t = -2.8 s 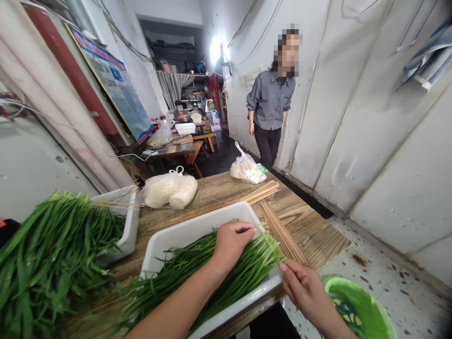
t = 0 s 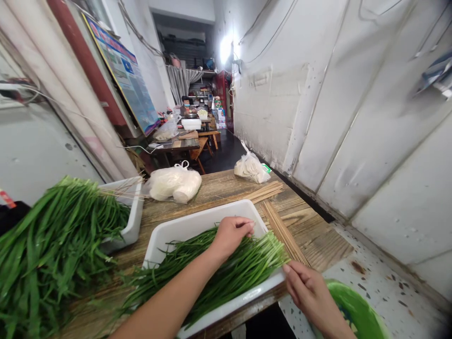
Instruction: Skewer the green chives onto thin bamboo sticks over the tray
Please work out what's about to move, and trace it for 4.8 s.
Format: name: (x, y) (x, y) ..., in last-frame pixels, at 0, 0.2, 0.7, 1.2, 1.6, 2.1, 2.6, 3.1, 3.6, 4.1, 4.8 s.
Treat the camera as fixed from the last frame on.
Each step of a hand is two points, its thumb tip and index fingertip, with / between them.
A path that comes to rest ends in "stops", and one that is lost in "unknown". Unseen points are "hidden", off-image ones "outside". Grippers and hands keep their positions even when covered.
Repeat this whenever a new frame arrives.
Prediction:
thin bamboo skewer: (275, 246) (273, 245) (272, 244) (271, 243) (272, 244) (272, 245) (273, 245) (277, 248) (282, 257) (272, 242) (273, 242)
left hand: (253, 224)/(257, 228) (258, 227)/(260, 230) (260, 228)/(261, 229) (261, 228)/(261, 227) (261, 228)/(261, 226) (263, 232)/(261, 229) (263, 230)/(265, 229) (267, 234)/(269, 234) (243, 241)/(244, 246) (256, 229)/(257, 223) (258, 227)/(258, 223)
right hand: (281, 268)/(292, 289) (281, 265)/(291, 287) (279, 263)/(291, 284) (278, 263)/(291, 284) (278, 263)/(290, 284) (278, 264)/(288, 285) (280, 264)/(290, 287) (283, 268)/(294, 295) (289, 279)/(301, 309) (280, 260)/(291, 283) (280, 260)/(291, 283)

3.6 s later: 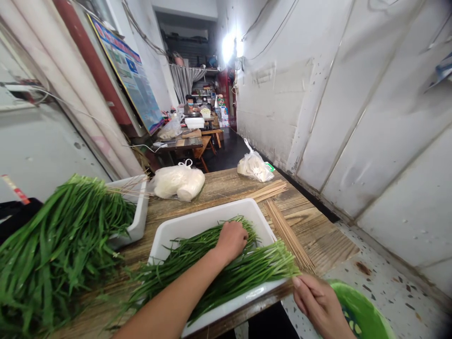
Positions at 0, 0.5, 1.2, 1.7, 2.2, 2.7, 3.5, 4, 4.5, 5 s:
bunch of green chives: (253, 271) (247, 265) (249, 265) (248, 265) (249, 264) (249, 266) (250, 269) (250, 270) (246, 265) (246, 265)
thin bamboo skewer: (286, 257) (276, 241) (277, 241) (277, 241) (277, 242) (277, 243) (282, 248) (282, 249) (275, 239) (276, 241)
left hand: (247, 239)/(248, 244) (259, 228)/(261, 222) (262, 226)/(262, 222) (262, 226)/(262, 222) (263, 228)/(262, 223) (264, 230)/(264, 224) (243, 235)/(241, 237) (242, 227)/(244, 232) (260, 223)/(260, 220) (255, 218)/(254, 213)
right hand: (294, 279)/(305, 310) (285, 259)/(295, 283) (285, 259)/(295, 283) (284, 258)/(293, 282) (284, 259)/(293, 282) (283, 258)/(291, 282) (288, 269)/(298, 292) (288, 268)/(298, 291) (283, 258)/(293, 283) (283, 259)/(294, 283)

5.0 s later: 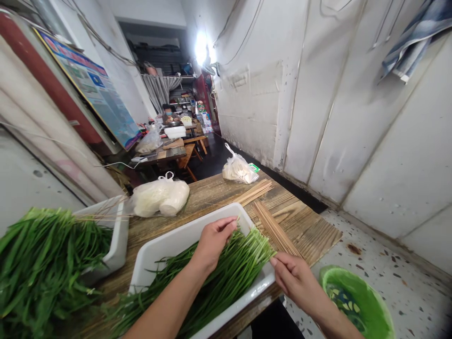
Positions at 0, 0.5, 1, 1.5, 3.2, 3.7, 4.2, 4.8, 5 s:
bunch of green chives: (234, 272) (235, 272) (236, 271) (236, 271) (229, 273) (237, 268) (234, 260) (222, 265) (221, 264)
thin bamboo skewer: (261, 241) (261, 241) (262, 242) (263, 242) (257, 238) (263, 239) (260, 234) (246, 229) (241, 225)
left hand: (239, 222)/(239, 217) (245, 228)/(247, 225) (248, 228)/(246, 225) (249, 232)/(249, 227) (238, 225)/(241, 232) (230, 232)/(230, 233) (223, 218)/(228, 218) (224, 212)/(228, 211) (228, 216)/(231, 212)
right hand: (270, 259)/(282, 280) (270, 258)/(282, 281) (269, 258)/(282, 278) (269, 258)/(281, 279) (275, 267)/(269, 271) (276, 267)/(271, 268) (267, 254)/(261, 240) (252, 245)/(249, 237) (247, 241)/(243, 239)

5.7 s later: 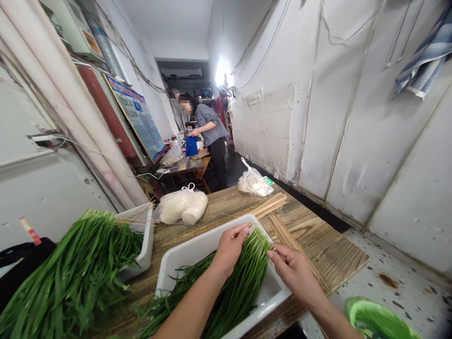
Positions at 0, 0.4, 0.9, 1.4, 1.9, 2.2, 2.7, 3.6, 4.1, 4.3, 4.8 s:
bunch of green chives: (242, 274) (243, 274) (244, 275) (244, 275) (244, 275) (244, 275) (243, 275) (242, 277) (242, 280) (241, 281) (240, 287)
thin bamboo skewer: (262, 238) (262, 238) (261, 239) (262, 239) (261, 239) (261, 238) (262, 238) (265, 239) (267, 241) (266, 242) (261, 253)
left hand: (252, 228)/(253, 223) (249, 228)/(252, 225) (251, 228)/(255, 229) (251, 228)/(252, 226) (251, 228)/(252, 225) (252, 229)/(253, 225) (253, 229)/(255, 227) (256, 235)/(258, 230) (258, 236)/(264, 240) (259, 235)/(263, 239) (260, 254)/(260, 257)
right hand: (267, 253)/(263, 257) (268, 252)/(270, 263) (267, 251)/(270, 264) (268, 252)/(271, 264) (268, 252)/(271, 264) (268, 252)/(272, 264) (268, 253)/(270, 264) (271, 250)/(277, 263) (273, 255)/(276, 266) (272, 254)/(270, 260) (280, 274)/(272, 285)

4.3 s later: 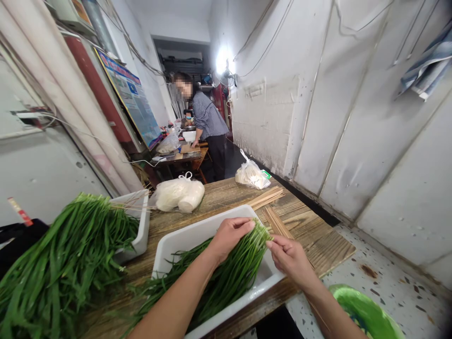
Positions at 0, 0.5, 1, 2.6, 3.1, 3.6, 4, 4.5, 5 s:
bunch of green chives: (237, 266) (235, 271) (232, 259) (198, 279) (229, 257) (249, 267) (250, 265) (246, 264) (246, 264)
thin bamboo skewer: (262, 231) (257, 241) (255, 228) (209, 250) (262, 229) (282, 249) (278, 243) (272, 238) (271, 238)
left hand: (255, 224)/(259, 228) (256, 241)/(255, 244) (244, 215)/(241, 218) (182, 229)/(184, 252) (211, 303)/(213, 292) (241, 241)/(243, 241) (247, 233)/(247, 236) (257, 224)/(255, 224) (257, 223)/(256, 224)
right hand: (267, 242)/(265, 248) (274, 260)/(266, 269) (265, 245)/(259, 254) (222, 269)/(214, 286) (269, 250)/(268, 261) (286, 272)/(284, 270) (283, 263)/(287, 275) (280, 255)/(288, 273) (279, 255)/(289, 273)

